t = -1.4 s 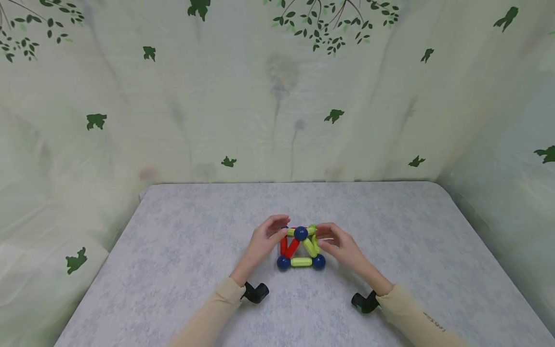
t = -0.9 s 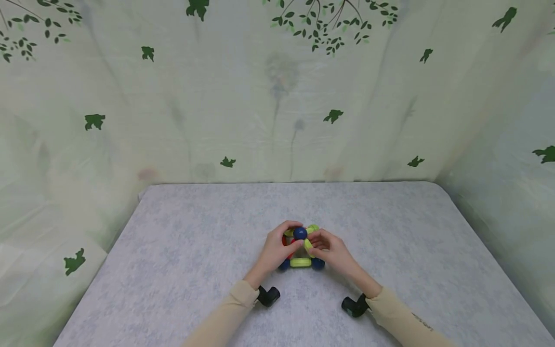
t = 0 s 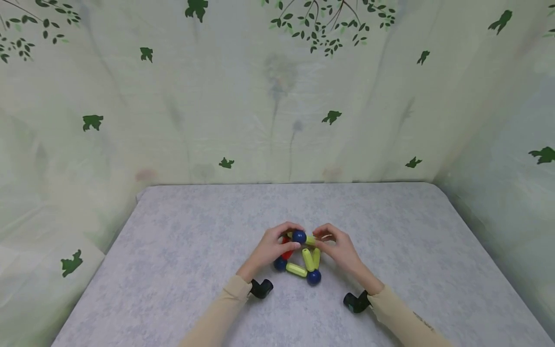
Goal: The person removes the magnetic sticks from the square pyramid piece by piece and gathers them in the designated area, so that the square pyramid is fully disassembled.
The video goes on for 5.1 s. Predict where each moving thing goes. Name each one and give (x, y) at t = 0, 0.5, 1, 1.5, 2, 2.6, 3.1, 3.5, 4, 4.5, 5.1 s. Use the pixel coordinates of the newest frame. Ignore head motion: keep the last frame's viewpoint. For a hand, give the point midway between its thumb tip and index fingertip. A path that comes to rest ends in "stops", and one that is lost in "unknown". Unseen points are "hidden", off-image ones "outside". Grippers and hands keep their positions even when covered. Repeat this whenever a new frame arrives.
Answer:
blue magnetic ball: (299, 236) (299, 235) (299, 236) (299, 236) (300, 240) (298, 242) (301, 246) (299, 245) (301, 245) (302, 246) (281, 215)
blue magnetic ball: (314, 277) (293, 279) (287, 277) (286, 278) (281, 280) hidden hidden hidden hidden hidden (280, 254)
green magnetic ball: (315, 241) (317, 252) (319, 263) (321, 269) (318, 277) (291, 285) (288, 286) (287, 288) (287, 288) (285, 292) (284, 292)
blue magnetic ball: hidden (303, 227) (307, 230) (311, 235) (316, 241) (317, 264) (319, 271) (321, 275) (321, 276) (323, 286) (323, 290)
blue magnetic ball: (280, 263) hidden hidden hidden hidden hidden hidden (307, 241) (309, 243) (315, 250) (315, 251)
lime green magnetic stick: (308, 260) (296, 261) (292, 260) (292, 261) (288, 265) (284, 247) (286, 248) (284, 249) (286, 251) (287, 252) (290, 255)
lime green magnetic stick: (310, 241) (310, 247) (309, 248) (310, 255) (309, 262) (292, 268) (291, 271) (291, 270) (292, 271) stops
lime green magnetic stick: (290, 234) (296, 235) (302, 235) (308, 236) (310, 242) (309, 252) (310, 256) (310, 261) (313, 262) (314, 271) (315, 274)
red magnetic stick: (287, 255) (287, 240) (287, 240) (287, 241) (289, 244) (297, 247) (304, 249) (309, 250) (310, 252) stops
lime green magnetic stick: (297, 270) (284, 264) (282, 263) (282, 263) (280, 267) hidden hidden hidden hidden hidden (299, 254)
lime green magnetic stick: (317, 257) (307, 266) (304, 268) (303, 272) (300, 278) (281, 274) stops
red magnetic stick: hidden (310, 238) (311, 239) (313, 245) (315, 259) (304, 273) (304, 277) (304, 280) (305, 282) (304, 289) (303, 291)
red magnetic stick: (285, 240) hidden hidden hidden hidden hidden hidden hidden hidden (320, 269) (320, 268)
left hand: (294, 237) (295, 236) (296, 237) (296, 237) (297, 241) (296, 243) (298, 248) (294, 246) (295, 246) (296, 243) (275, 214)
right hand: (305, 238) (300, 245) (300, 247) (303, 248) (302, 240) (299, 252) (301, 258) (302, 260) (298, 242) (302, 249) (305, 249)

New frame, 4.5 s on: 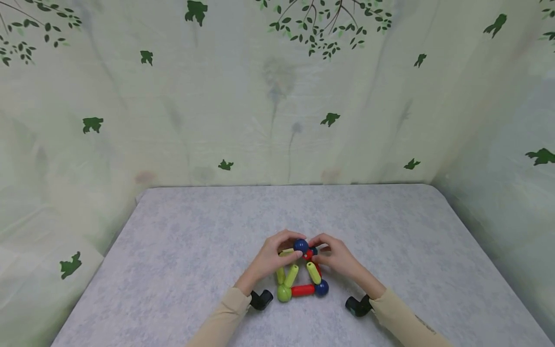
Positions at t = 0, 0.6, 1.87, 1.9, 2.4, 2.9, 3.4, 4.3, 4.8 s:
blue magnetic ball: (301, 247) (280, 216) (266, 206) stops
lime green magnetic stick: (286, 254) (289, 257) (289, 257) (289, 257) (290, 257) (286, 245) (242, 222) (228, 217) (228, 216)
left hand: (295, 244) (274, 216) (258, 208) (258, 209) (284, 257) (281, 244) (238, 221) (222, 216) (253, 235)

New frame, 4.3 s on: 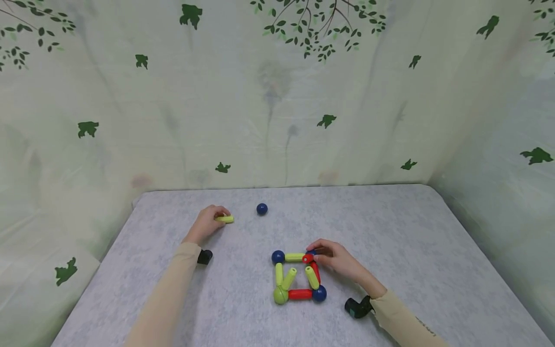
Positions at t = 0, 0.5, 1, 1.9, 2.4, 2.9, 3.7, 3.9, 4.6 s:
lime green magnetic stick: (289, 279) (289, 279) (289, 278) (267, 256) (227, 233) (224, 226) stops
left hand: (219, 219) (250, 238) (284, 279) (262, 255) (223, 232) (216, 225) (256, 240) (291, 270) (293, 284)

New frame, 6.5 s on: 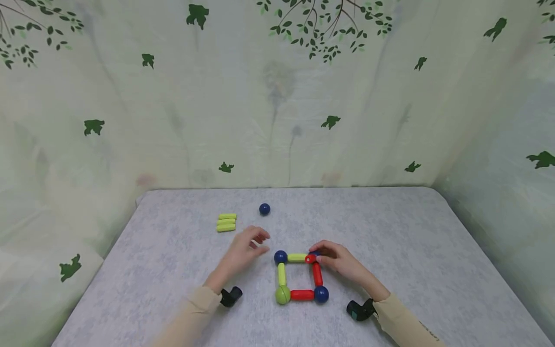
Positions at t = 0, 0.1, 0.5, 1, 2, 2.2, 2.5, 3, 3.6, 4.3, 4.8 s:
blue magnetic ball: (281, 257) (281, 257) (281, 257) (281, 257) (281, 257) (281, 257) (281, 257) (279, 257) (278, 256) (281, 217) (281, 213)
red magnetic stick: (310, 259) (310, 259) (310, 260) (305, 264) (225, 236) stops
left hand: (260, 242) (278, 253) (302, 263) (290, 264) (213, 234) (211, 233) (214, 231) (268, 259) (274, 259) (276, 217) (276, 211)

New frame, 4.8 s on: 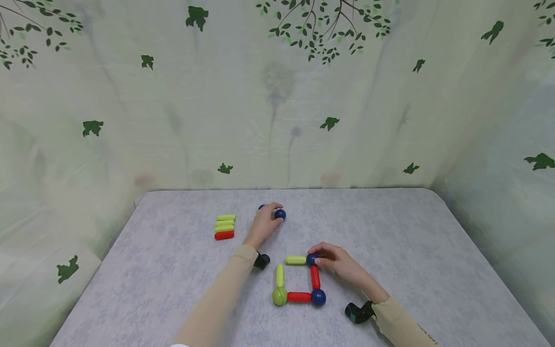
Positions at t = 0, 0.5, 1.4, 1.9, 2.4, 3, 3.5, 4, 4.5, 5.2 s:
lime green magnetic stick: (296, 260) (297, 260) (289, 253) (238, 241) (225, 241) stops
lime green magnetic stick: (279, 276) (279, 276) (279, 276) (279, 276) (279, 276) (280, 276) (273, 261) (229, 250) stops
left hand: (275, 213) (286, 253) (281, 253) (229, 243) (216, 241) (276, 275) (263, 260) (220, 248) (216, 247) (280, 303)

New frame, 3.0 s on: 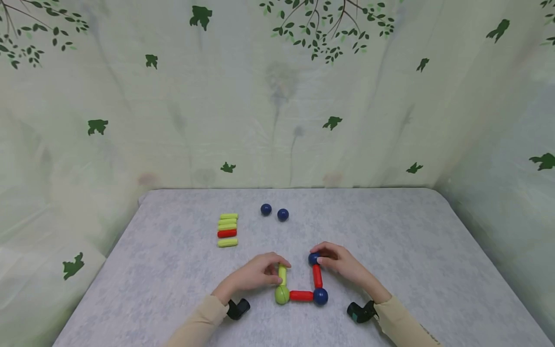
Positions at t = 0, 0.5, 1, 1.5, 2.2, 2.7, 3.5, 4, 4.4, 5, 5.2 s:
green magnetic ball: (282, 296) (282, 296) (282, 296) (282, 296) (283, 295) (283, 278) (274, 223) stops
lime green magnetic stick: (283, 275) (275, 259) (232, 248) stops
red magnetic stick: (302, 296) (302, 296) (302, 296) (302, 296) (302, 296) (302, 296) (302, 296) (303, 297) (303, 296) (248, 262) (231, 256)
left hand: (278, 274) (266, 259) (223, 247) (218, 246) (282, 301) (280, 280) (269, 222) (300, 297) (300, 298) (243, 264) (225, 257)

